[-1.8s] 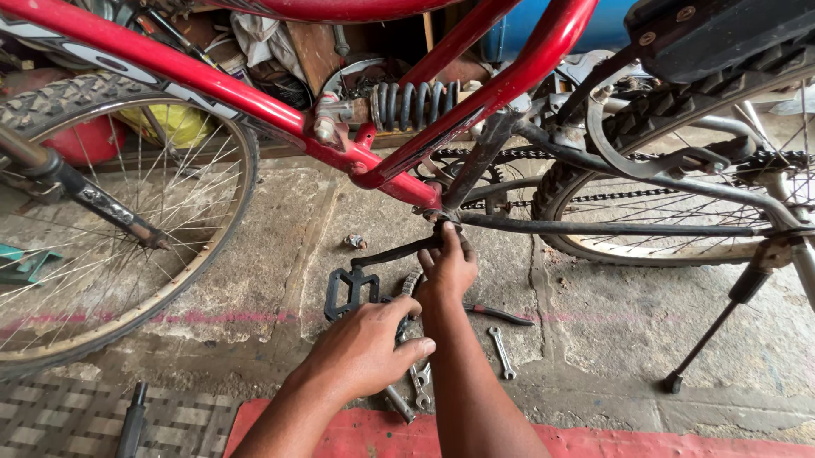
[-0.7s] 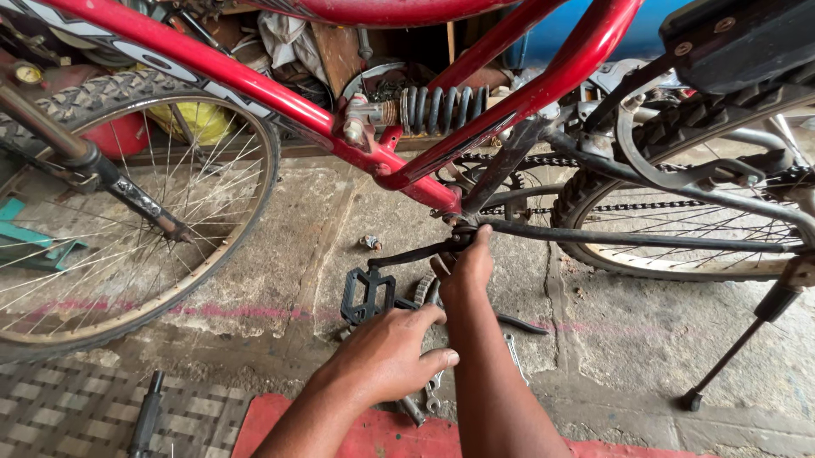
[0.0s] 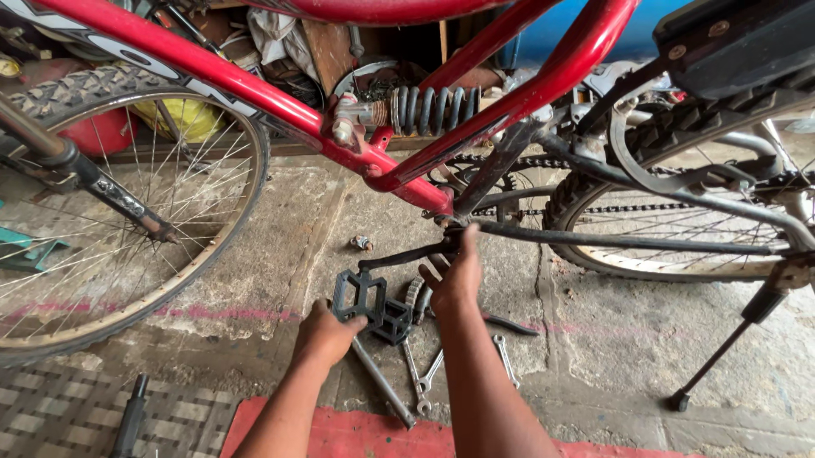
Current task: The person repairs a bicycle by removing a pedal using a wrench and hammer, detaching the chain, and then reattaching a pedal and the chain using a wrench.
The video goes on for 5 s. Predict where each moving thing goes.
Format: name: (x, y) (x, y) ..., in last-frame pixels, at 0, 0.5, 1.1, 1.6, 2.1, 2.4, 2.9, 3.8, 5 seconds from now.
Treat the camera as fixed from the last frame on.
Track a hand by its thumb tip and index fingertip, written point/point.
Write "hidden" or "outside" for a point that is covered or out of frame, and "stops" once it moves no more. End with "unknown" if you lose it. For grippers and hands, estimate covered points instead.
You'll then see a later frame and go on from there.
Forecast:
black pedal on its crank arm: (359, 298) (350, 295) (349, 298) (349, 279) (351, 278) (352, 277) (357, 277) (354, 277) (349, 281)
left hand: (362, 319)/(320, 302) (341, 321)/(326, 311) (342, 321)/(325, 308) (344, 303)/(336, 287) (358, 298)/(328, 282) (355, 297)/(329, 283) (357, 294)/(339, 289) (355, 294)/(335, 291) (354, 296)/(330, 287)

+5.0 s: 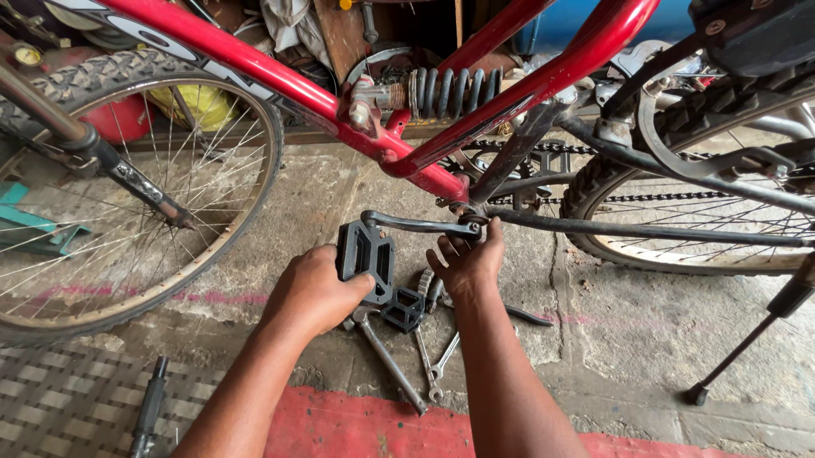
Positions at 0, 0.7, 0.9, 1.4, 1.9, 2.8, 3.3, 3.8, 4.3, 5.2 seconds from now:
black pedal on its crank arm: (365, 261) (364, 260) (363, 261) (362, 262) (358, 262) (345, 281) stops
red-handled slip-joint pliers: (516, 313) (516, 313) (516, 313) (516, 313) (480, 313) (450, 295) (524, 308) hidden hidden hidden
bottom bracket lock ring: (472, 216) (469, 218) (468, 219) (464, 225) (457, 227) stops
left hand: (368, 279)/(344, 270) (366, 279)/(341, 271) (366, 279)/(341, 270) (365, 283)/(340, 276) (369, 295)/(336, 280) (383, 356)/(355, 334) (469, 268)/(481, 242) (416, 244)/(467, 253) (361, 315)/(417, 328) (441, 280)/(480, 276)
right hand: (499, 225)/(459, 222) (493, 219)/(459, 223) (493, 220)/(462, 224) (492, 233)/(460, 234) (451, 326)/(466, 324) (464, 303)/(476, 301) (572, 255)/(578, 265) (656, 243)/(641, 319) (587, 336)/(553, 323) (555, 355)/(573, 352)

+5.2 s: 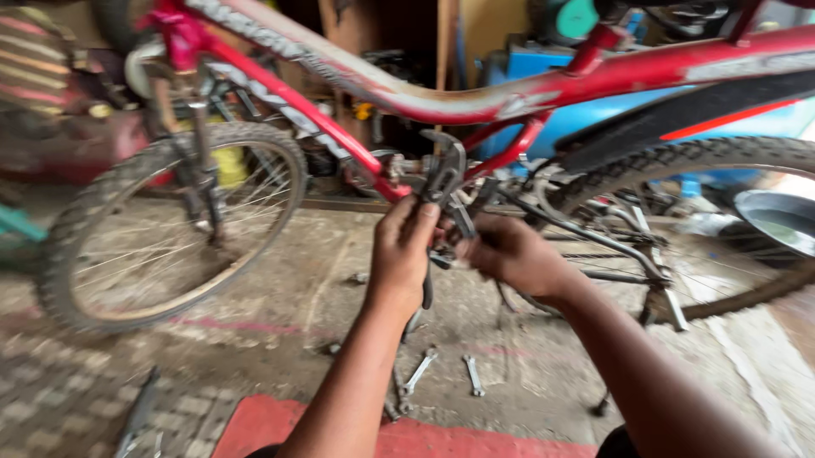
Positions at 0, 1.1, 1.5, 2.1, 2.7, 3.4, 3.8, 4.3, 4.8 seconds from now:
red-handled slip-joint pliers: (448, 197) (460, 269) (451, 273) (448, 274) (443, 268) (445, 272) (443, 275) (440, 269) (461, 290)
left hand: (439, 202)/(446, 208) (452, 285)/(453, 281) (450, 289)/(454, 288) (443, 285)/(446, 285) (439, 285)/(438, 284) (445, 284)/(443, 282) (440, 282)/(439, 279) (451, 277)/(445, 273) (433, 267)/(429, 263)
right hand: (463, 237)/(470, 246) (476, 310)/(481, 312) (463, 311)/(450, 298) (470, 300)/(463, 285) (464, 288)/(460, 282) (464, 300)/(461, 296) (450, 309)/(454, 302) (455, 303)/(453, 291) (471, 322)/(466, 316)

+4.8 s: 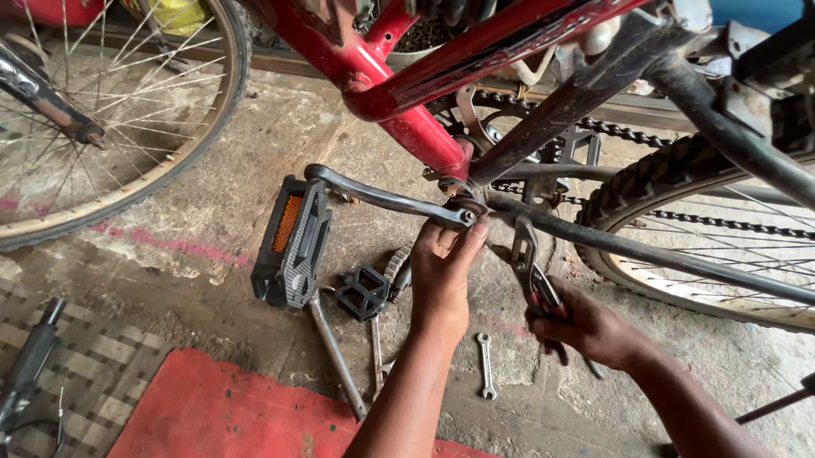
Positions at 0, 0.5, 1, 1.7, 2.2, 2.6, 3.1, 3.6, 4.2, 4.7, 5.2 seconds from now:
red-handled slip-joint pliers: (535, 280) (528, 248) (526, 248) (508, 242) (514, 259) (524, 254) (515, 246) stops
left hand: (482, 225)/(473, 210) (527, 237)/(521, 244) (521, 237)/(520, 233) (504, 228)/(495, 224) (480, 238)/(464, 226) (520, 245)/(511, 243) (503, 236)/(492, 236) (505, 235)/(486, 230) (520, 230)/(485, 222) (512, 223)/(490, 218) (525, 248)/(499, 250)
right hand: (537, 325)/(528, 304) (533, 286)/(538, 275) (537, 280)/(523, 247) (508, 278)/(517, 262) (511, 297)/(504, 295) (538, 295)/(530, 268) (526, 281)/(523, 258) (519, 280)/(525, 259) (515, 274)/(520, 265) (526, 276)/(521, 249) (509, 275)/(509, 262)

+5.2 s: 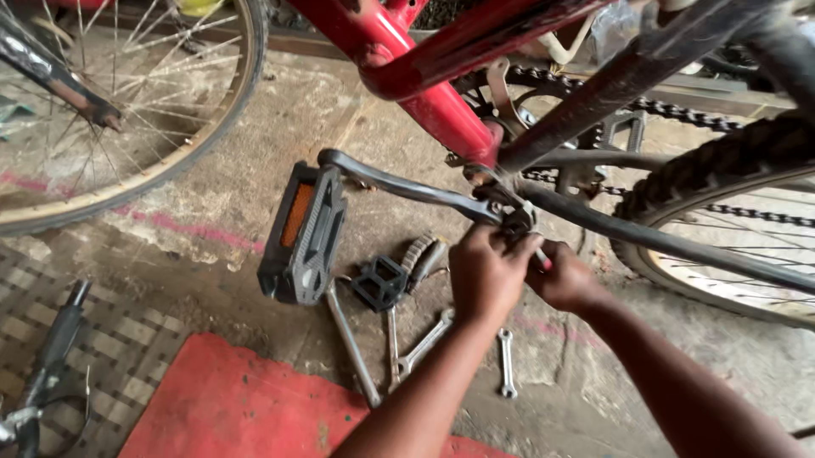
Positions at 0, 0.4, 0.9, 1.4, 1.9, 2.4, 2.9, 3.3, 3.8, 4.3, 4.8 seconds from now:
black pedal on its crank arm: (302, 233) (302, 233) (302, 233) (302, 233) (302, 233) (302, 233) (302, 233) (302, 233) (313, 227) (630, 324) (358, 255)
red-handled slip-joint pliers: (527, 237) (529, 241) (534, 250) (533, 243) (530, 236) (530, 237) (517, 239) (515, 243) (532, 262) (510, 321) (540, 337)
bottom bracket lock ring: (493, 195) (482, 196) (478, 199) (479, 201) (479, 199) (480, 202) (473, 199) (499, 191) stops
left hand: (539, 243)/(512, 244) (535, 234)/(516, 234) (538, 235)/(526, 235) (538, 237)/(525, 243) (579, 255)/(545, 269) (578, 246)/(540, 259) (556, 248)/(528, 260) (508, 264)/(472, 246) (285, 219)/(331, 229) (697, 379)/(618, 340) (380, 288)/(340, 266)
right hand: (521, 271)/(522, 257) (530, 272)/(538, 240) (563, 293)/(563, 275) (546, 280)/(553, 253) (567, 283)/(558, 267) (561, 278)/(554, 271) (537, 276)/(538, 274) (529, 277)/(522, 268) (532, 312)/(539, 305) (556, 348)/(556, 328) (568, 335)/(560, 311)

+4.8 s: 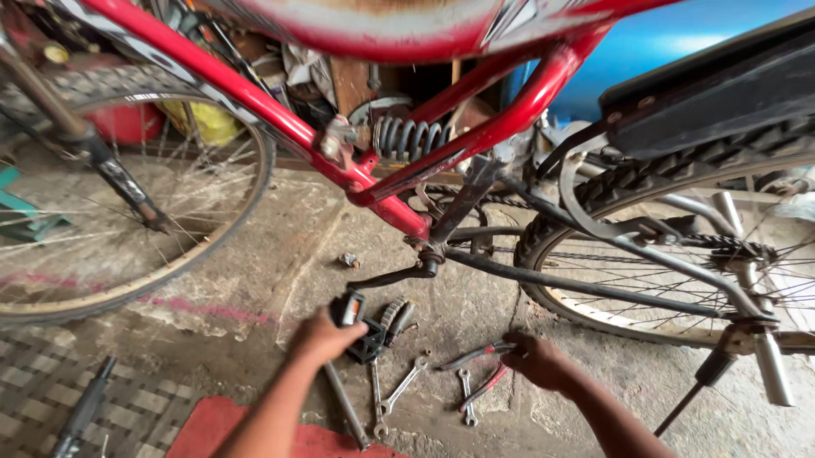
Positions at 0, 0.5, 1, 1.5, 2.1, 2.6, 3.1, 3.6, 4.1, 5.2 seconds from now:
black pedal on its crank arm: (349, 310) (332, 256) (356, 266) (336, 269) (336, 269) (336, 269) (336, 269) (336, 269) hidden hidden
left hand: (364, 329)/(336, 317) (335, 269)/(311, 286) (337, 266)/(330, 254) (421, 224)/(413, 213) outside outside outside outside outside outside
right hand: (505, 356)/(501, 341) (542, 301)/(528, 255) (577, 313)/(564, 250) (731, 129)/(736, 67) outside outside outside outside outside outside

